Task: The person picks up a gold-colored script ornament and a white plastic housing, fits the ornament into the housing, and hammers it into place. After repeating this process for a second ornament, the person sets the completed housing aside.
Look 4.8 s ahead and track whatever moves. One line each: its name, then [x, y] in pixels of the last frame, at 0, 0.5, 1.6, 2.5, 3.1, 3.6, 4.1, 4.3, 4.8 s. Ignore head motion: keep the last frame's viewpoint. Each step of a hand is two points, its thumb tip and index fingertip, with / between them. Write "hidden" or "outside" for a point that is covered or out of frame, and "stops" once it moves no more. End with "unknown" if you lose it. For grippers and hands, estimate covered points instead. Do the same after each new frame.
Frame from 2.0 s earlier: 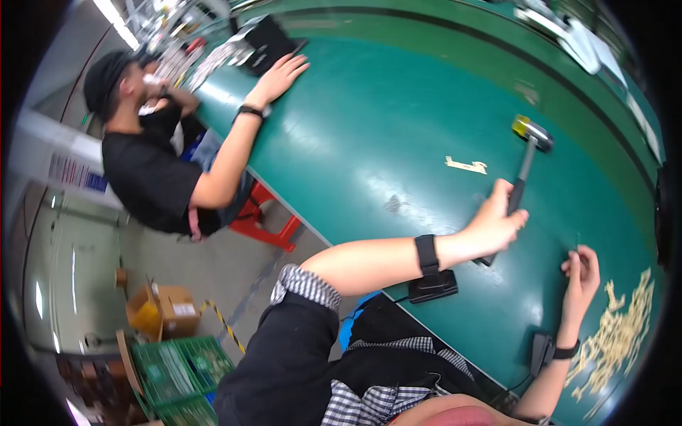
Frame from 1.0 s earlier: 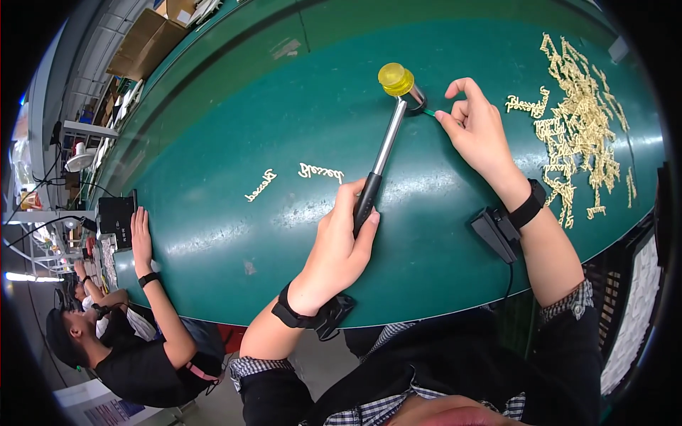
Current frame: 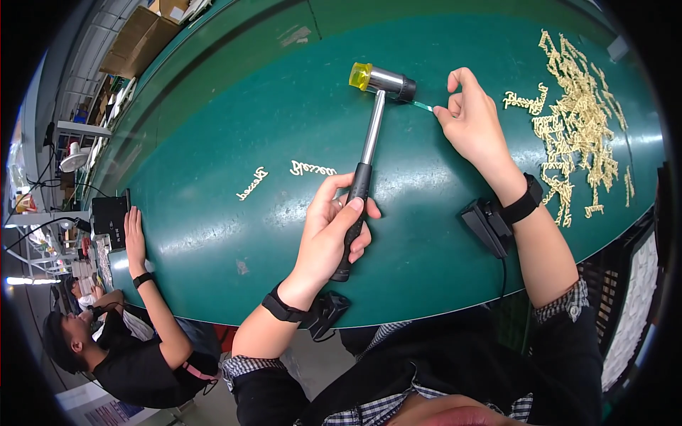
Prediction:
mallet with yellow and black head: [365, 158] [342, 166] hidden [347, 159] [349, 158] [347, 158] stops
thin green plastic strip: [423, 106] [400, 89] [410, 117] hidden hidden hidden [424, 123] hidden hidden
left hand: [360, 201]/[364, 177] [340, 205]/[339, 179] unknown
right hand: [442, 106]/[452, 88] [423, 95]/[416, 92] [417, 116]/[422, 110] [420, 94]/[437, 124] [412, 104]/[423, 131] [392, 133]/[417, 132] [401, 130]/[428, 109] [403, 124]/[429, 105] [408, 115]/[432, 99]

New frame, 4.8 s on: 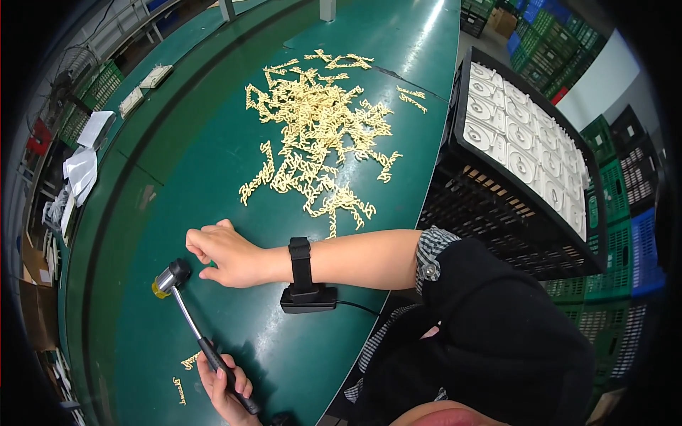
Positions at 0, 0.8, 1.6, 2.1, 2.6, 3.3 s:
left hand: [215, 367]/[206, 345] [221, 369]/[205, 346] [233, 358]/[218, 340] stops
right hand: [205, 274]/[202, 255] [208, 251]/[202, 243] [218, 248]/[209, 232] [224, 245]/[208, 236] [236, 252]/[210, 247] [233, 253]/[210, 241]

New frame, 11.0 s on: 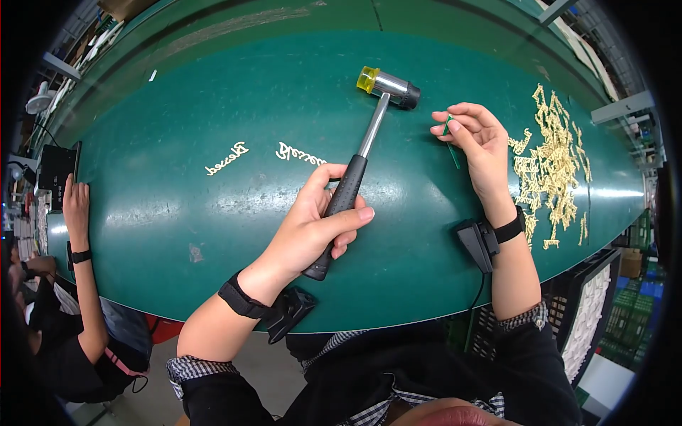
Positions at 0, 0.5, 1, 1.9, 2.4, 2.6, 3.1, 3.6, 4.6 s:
right hand: [451, 120]/[448, 109] [453, 120]/[449, 111] [452, 122]/[447, 115] [475, 110]/[471, 106] [465, 41]/[461, 36] [462, 0]/outside [503, 3]/[503, 4] [470, 117]/[468, 117] [456, 129]/[454, 120]

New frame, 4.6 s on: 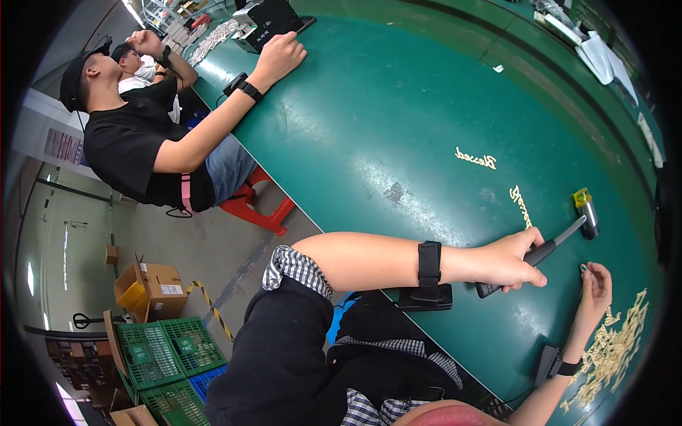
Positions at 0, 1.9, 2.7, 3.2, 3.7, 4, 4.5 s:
thin green plastic strip: [583, 271] [551, 308] [554, 293] [556, 284] [558, 282] [559, 280] [564, 273]
right hand: [589, 272]/[592, 265] [554, 312]/[571, 292] [555, 311]/[574, 298] [558, 289]/[573, 284] [564, 279]/[570, 279] [566, 280]/[571, 278] [570, 278]/[575, 275]

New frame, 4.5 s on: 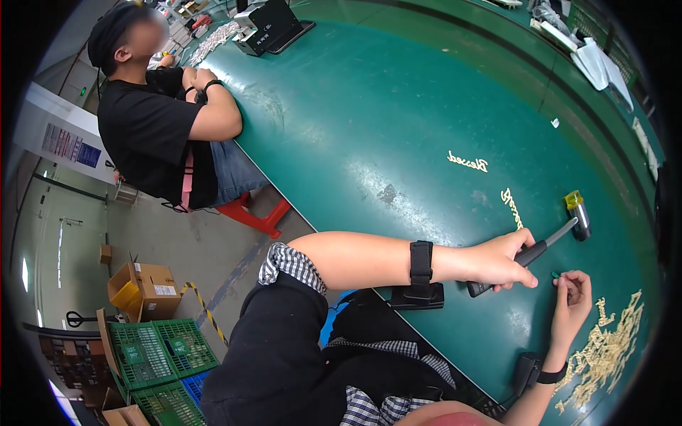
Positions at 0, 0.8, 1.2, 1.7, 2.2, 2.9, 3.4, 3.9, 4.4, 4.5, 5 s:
mallet with yellow and black head: [547, 243] [545, 243] [546, 237] [496, 171] [465, 225] [535, 238] [537, 274] [537, 275] [535, 266] stops
left hand: [533, 285]/[530, 255] [532, 286]/[530, 255] [535, 262]/[539, 257] [531, 244]/[506, 241] [528, 278]/[499, 272] [527, 284]/[506, 281] [500, 323]/[502, 303] stops

